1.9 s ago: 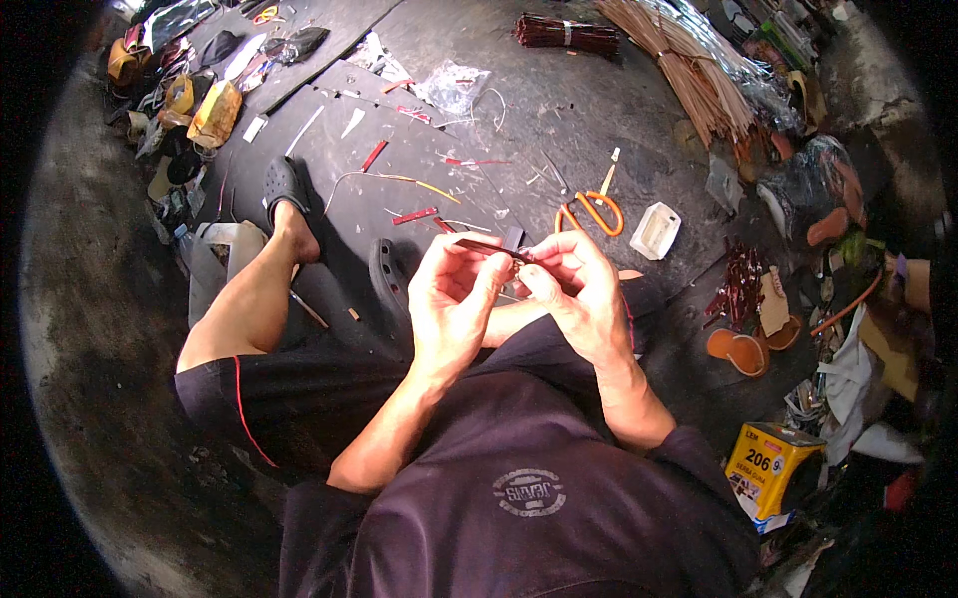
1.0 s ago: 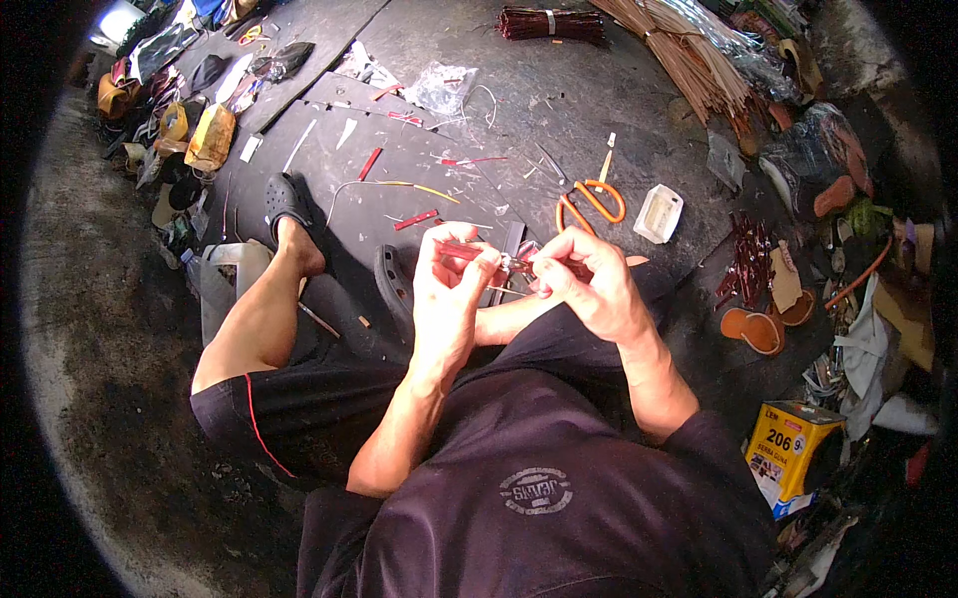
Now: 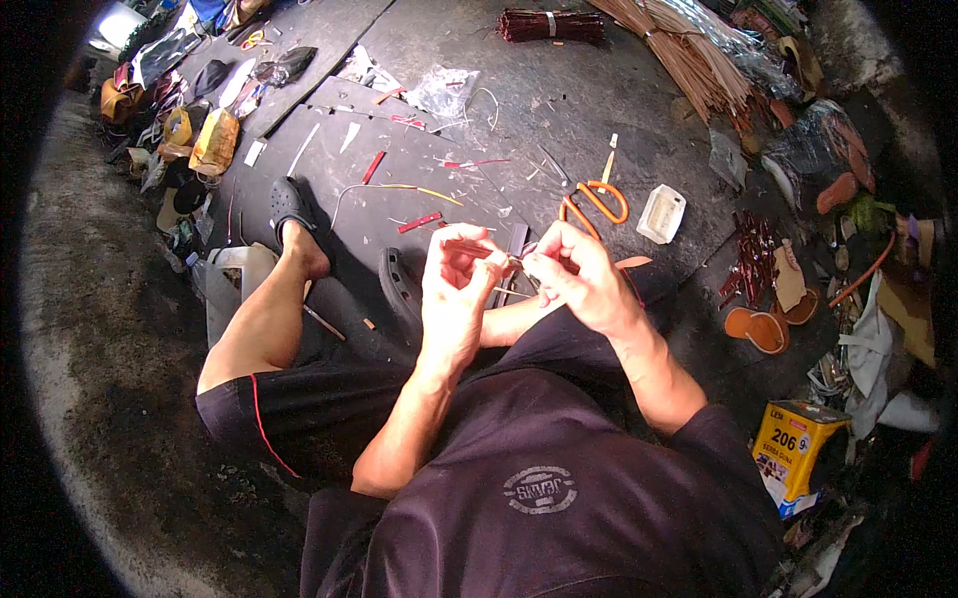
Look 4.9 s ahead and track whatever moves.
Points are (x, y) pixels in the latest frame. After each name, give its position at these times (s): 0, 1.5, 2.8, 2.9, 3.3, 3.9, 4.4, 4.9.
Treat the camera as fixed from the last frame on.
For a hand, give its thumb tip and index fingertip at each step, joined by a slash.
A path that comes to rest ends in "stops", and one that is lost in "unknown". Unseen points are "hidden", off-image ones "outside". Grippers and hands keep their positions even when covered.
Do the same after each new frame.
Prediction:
left hand: (503, 258)/(482, 232) (504, 255)/(501, 243) (511, 269)/(487, 240) (505, 265)/(474, 224) (485, 251)/(491, 229) (504, 258)/(508, 254) (507, 261)/(511, 257) (511, 266)/(512, 262)
right hand: (531, 260)/(539, 268) (527, 276)/(529, 249) (536, 274)/(538, 269) (529, 278)/(536, 267) (541, 272)/(550, 253) (540, 270)/(530, 259) (534, 269)/(532, 266) (530, 264)/(532, 274)

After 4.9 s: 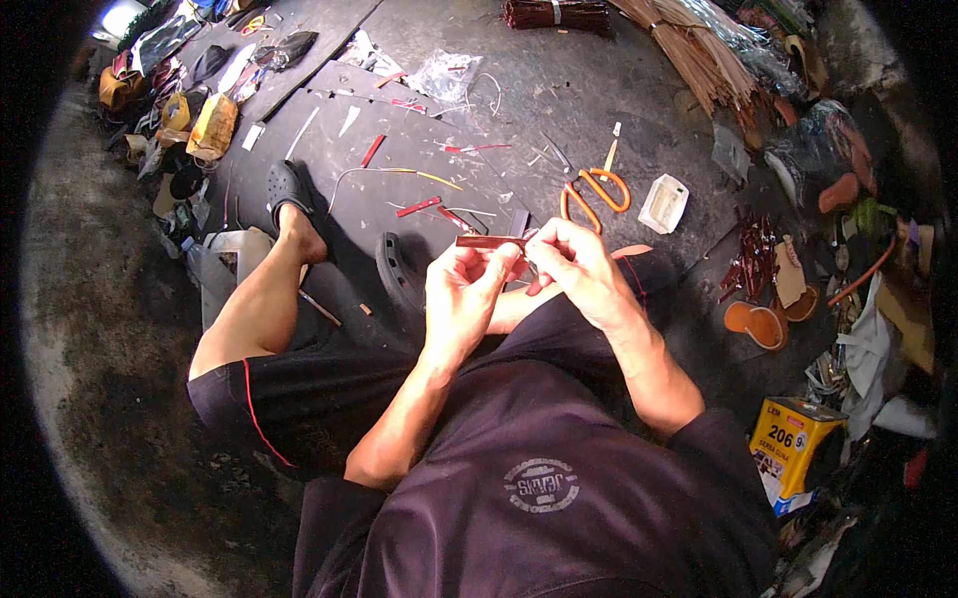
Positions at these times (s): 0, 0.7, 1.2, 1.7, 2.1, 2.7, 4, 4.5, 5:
dark red strap with metal ring: (522, 244) (522, 245) (526, 248) (523, 256) (496, 247) (501, 246) (535, 223) (513, 165) (381, 36)
left hand: (512, 250)/(513, 246) (514, 249)/(512, 252) (518, 251)/(518, 256) (517, 261)/(518, 257) (485, 240)/(491, 243) (486, 235)/(495, 252) (530, 227)/(530, 223) (502, 153)/(496, 155) (389, 21)/(403, 20)
right hand: (531, 249)/(533, 259) (532, 261)/(527, 251) (533, 259)/(534, 258) (528, 262)/(531, 266) (510, 250)/(502, 260) (521, 261)/(510, 256) (537, 237)/(546, 233) (553, 207)/(566, 182) (636, 216)/(638, 204)

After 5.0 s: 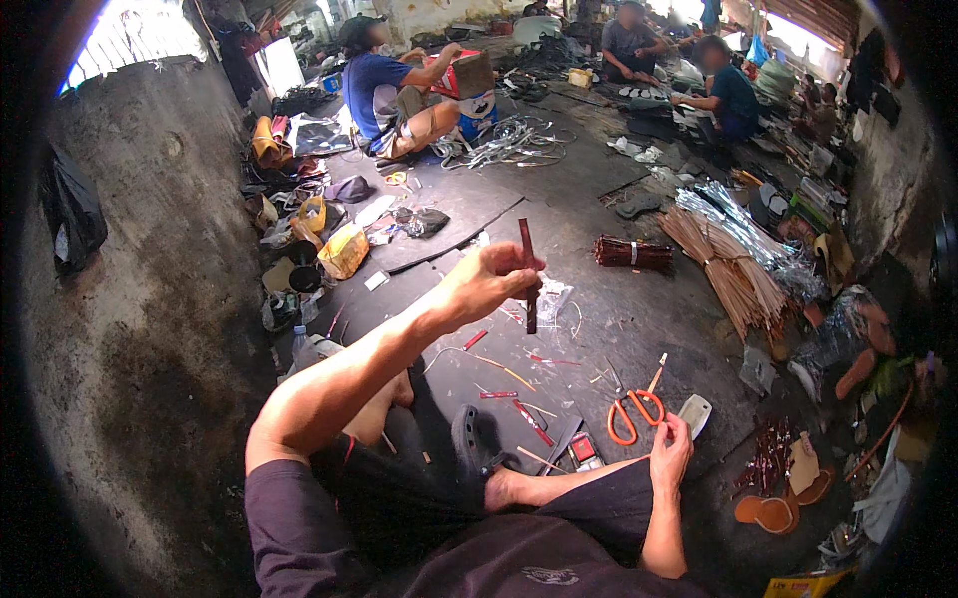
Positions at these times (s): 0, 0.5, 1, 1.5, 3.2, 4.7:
dark red strap with metal ring: (530, 275) (535, 316) (507, 302) (509, 314) (518, 339) (555, 379)
left hand: (539, 270)/(542, 267) (538, 314)/(533, 314) (510, 299)/(511, 300) (514, 310)/(514, 310) (514, 310)/(515, 323) (560, 346)/(559, 368)
right hand: (665, 425)/(668, 416) (667, 426)/(668, 421) (661, 426)/(663, 422) (658, 426)/(660, 422) (663, 430)/(686, 419) (576, 406)/(559, 386)

